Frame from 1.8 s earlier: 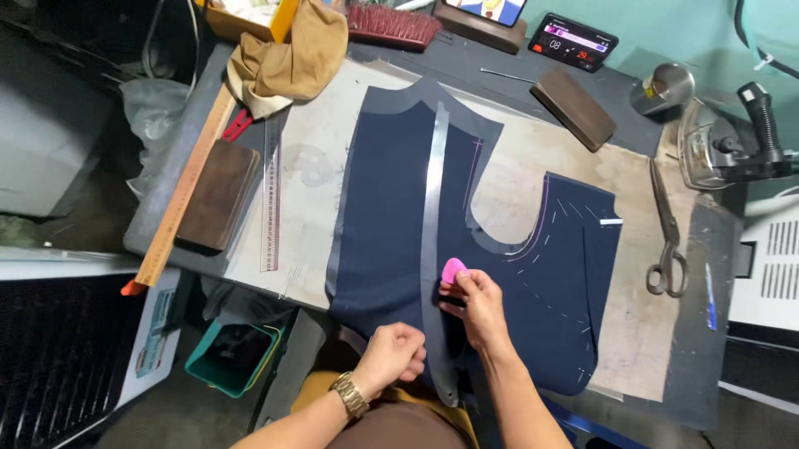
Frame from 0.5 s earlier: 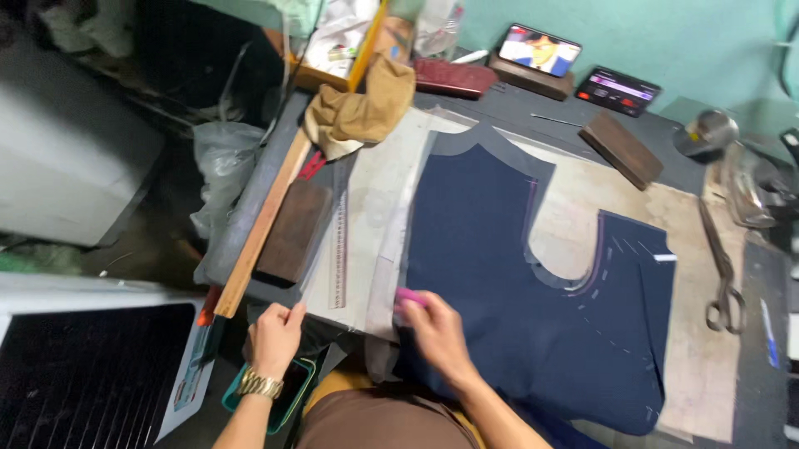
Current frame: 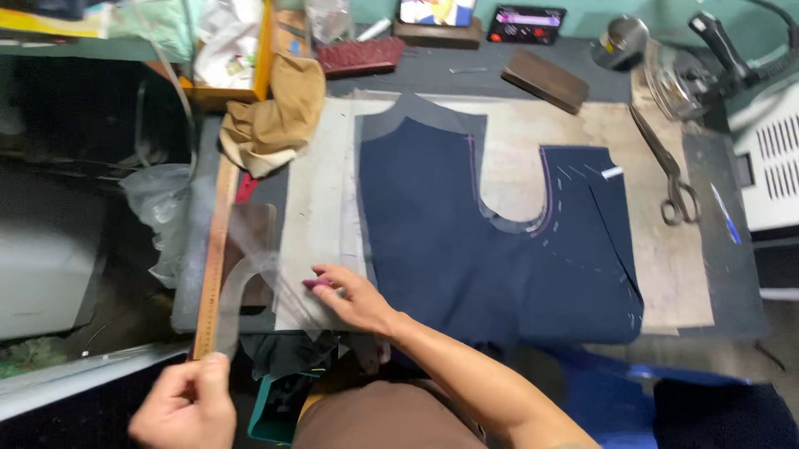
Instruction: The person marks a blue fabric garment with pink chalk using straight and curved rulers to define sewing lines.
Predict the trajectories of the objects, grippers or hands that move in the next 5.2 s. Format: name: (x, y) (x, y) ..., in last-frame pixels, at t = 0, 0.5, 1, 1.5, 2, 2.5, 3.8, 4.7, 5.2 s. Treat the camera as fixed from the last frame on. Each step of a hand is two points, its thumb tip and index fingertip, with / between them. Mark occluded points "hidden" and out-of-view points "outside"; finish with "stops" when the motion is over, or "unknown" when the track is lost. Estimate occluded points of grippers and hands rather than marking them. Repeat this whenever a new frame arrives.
pink tailor's chalk: (316, 283) (323, 282) (344, 208) (367, 224) (560, 200) (589, 213) (617, 224) (609, 213) (612, 210)
clear French curve ruler: (235, 287) (240, 245) (268, 138) (433, 235) (558, 219) (584, 236) (600, 246) (597, 235) (601, 230)
navy blue fabric garment: (487, 249) (487, 249) (487, 249) (487, 249) (487, 249) (482, 248) (496, 254) (497, 253) (503, 249)
left hand: (214, 354)/(220, 370) (209, 281)/(231, 297) (202, 260)/(228, 267) (259, 274)/(312, 278) (443, 240)/(424, 215) (425, 231)/(414, 212) (440, 203)/(427, 181) (462, 207)/(449, 181) (458, 202)/(446, 177)
right hand: (319, 290)/(306, 285) (322, 293)/(321, 288) (344, 212)/(343, 214) (381, 227)/(372, 224) (558, 199)/(555, 196) (590, 213)/(585, 212) (618, 226)/(612, 224) (611, 212)/(604, 211) (615, 210)/(606, 209)

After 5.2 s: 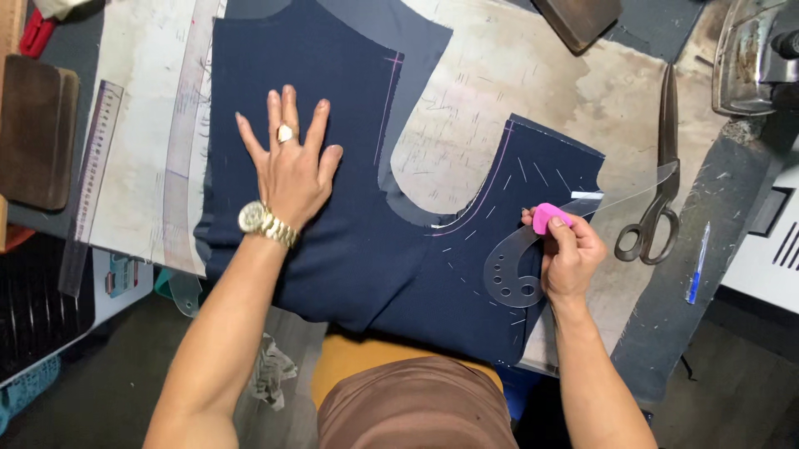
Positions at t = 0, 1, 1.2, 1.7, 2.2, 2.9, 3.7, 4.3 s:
pink tailor's chalk: (549, 218) (416, 223) (376, 241) (394, 254) (396, 253) (382, 247) (389, 243) (388, 245)
clear French curve ruler: (522, 239) (378, 167) (376, 158) (382, 166) stops
left hand: (338, 143)/(327, 100) (370, 228)/(369, 218) (373, 240)/(380, 237) (398, 256)/(392, 257) (398, 254)/(394, 256) (386, 248)/(381, 252) (392, 243)/(389, 247) (392, 245)/(388, 250)
right hand: (552, 219)/(545, 212) (416, 226)/(419, 214) (390, 239)/(386, 227) (386, 182)/(391, 149) (387, 180)/(395, 146) (384, 192)/(394, 147) stops

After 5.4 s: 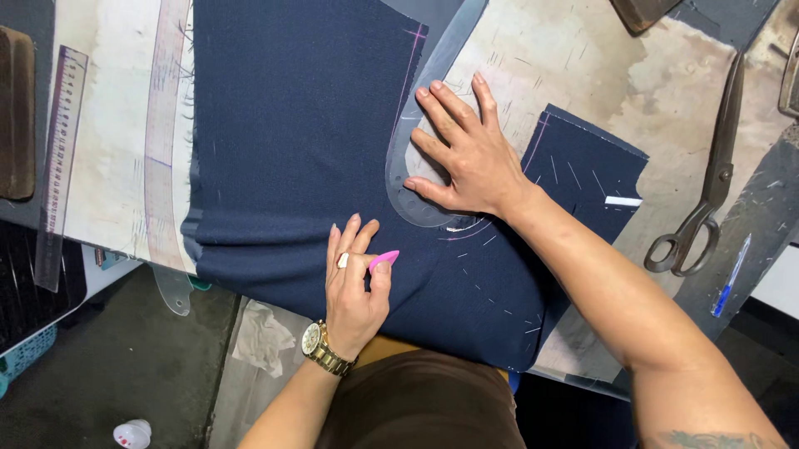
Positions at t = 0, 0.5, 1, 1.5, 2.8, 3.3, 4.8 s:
pink tailor's chalk: (385, 259) (360, 247) (394, 248) (407, 234) (403, 231) (361, 165) (371, 168)
clear French curve ruler: (401, 147) (404, 141) (414, 130) (401, 136) (393, 153) (399, 147) (401, 141)
left hand: (381, 259)/(388, 260) (356, 250)/(362, 246) (387, 252)/(392, 246) (402, 241)/(399, 233) (397, 236)/(393, 241) (360, 176)/(353, 147) (369, 175)/(368, 152)
right hand: (403, 182)/(414, 136) (403, 185)/(419, 140) (407, 185)/(423, 138) (402, 184)/(413, 137) (394, 191)/(404, 140) (398, 196)/(403, 135) (399, 197)/(395, 135)

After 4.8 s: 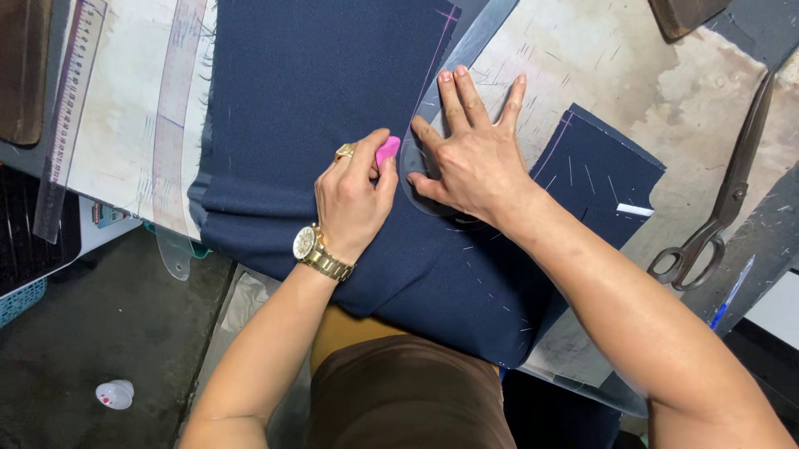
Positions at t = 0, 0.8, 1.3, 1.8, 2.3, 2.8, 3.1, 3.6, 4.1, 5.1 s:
pink tailor's chalk: (387, 150) (382, 159) (367, 155) (391, 146) (390, 163) (390, 167) (392, 185) (392, 188) (392, 192) (428, 248)
clear French curve ruler: (419, 125) (419, 127) (417, 126) (418, 127) (418, 127) (418, 126) (415, 126) (414, 126) (413, 128) (460, 98)
left hand: (384, 156)/(386, 132) (382, 168)/(376, 146) (370, 157)/(364, 143) (391, 152)/(392, 130) (389, 172)/(391, 144) (387, 175)/(387, 147) (393, 197)/(389, 168) (392, 197)/(388, 170) (394, 203)/(387, 175) (408, 267)/(398, 235)
right hand: (411, 182)/(414, 118) (410, 181)/(414, 118) (409, 180)/(412, 117) (410, 180)/(414, 119) (410, 179)/(413, 118) (409, 180)/(413, 117) (409, 180)/(411, 118) (408, 179)/(415, 119) (409, 180)/(415, 118) (423, 249)/(409, 243)

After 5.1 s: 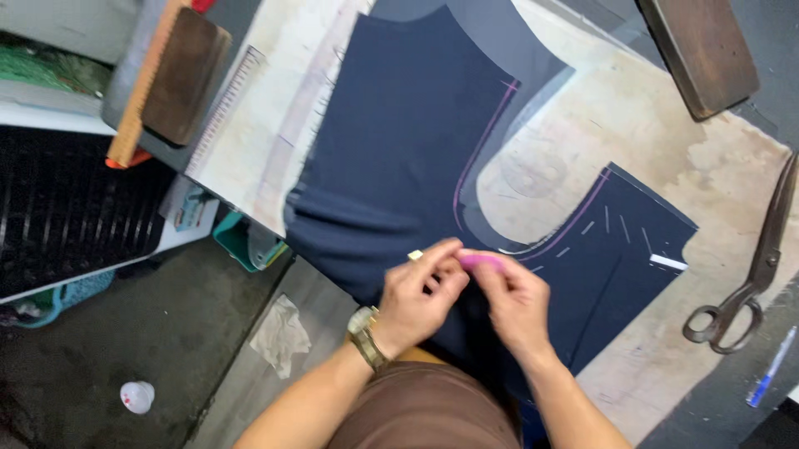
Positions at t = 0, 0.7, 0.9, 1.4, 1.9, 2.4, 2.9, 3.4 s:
pink tailor's chalk: (481, 261) (584, 292) (598, 293) (580, 256) (545, 243) (527, 229) (499, 224) (473, 220)
straight clear ruler: (218, 125) (236, 115) (232, 128) (451, 244) (463, 240) (461, 235) stops
left hand: (462, 273)/(458, 243) (212, 142)/(204, 158) (209, 170)/(216, 175) (455, 245)/(444, 236) (463, 242)/(457, 235) stops
right hand: (475, 263)/(463, 258) (582, 292)/(582, 275) (595, 291)/(590, 281) (581, 260)/(571, 251) (543, 246)/(539, 242) (527, 229)/(526, 225) (498, 228)/(502, 215) (475, 223)/(478, 213)

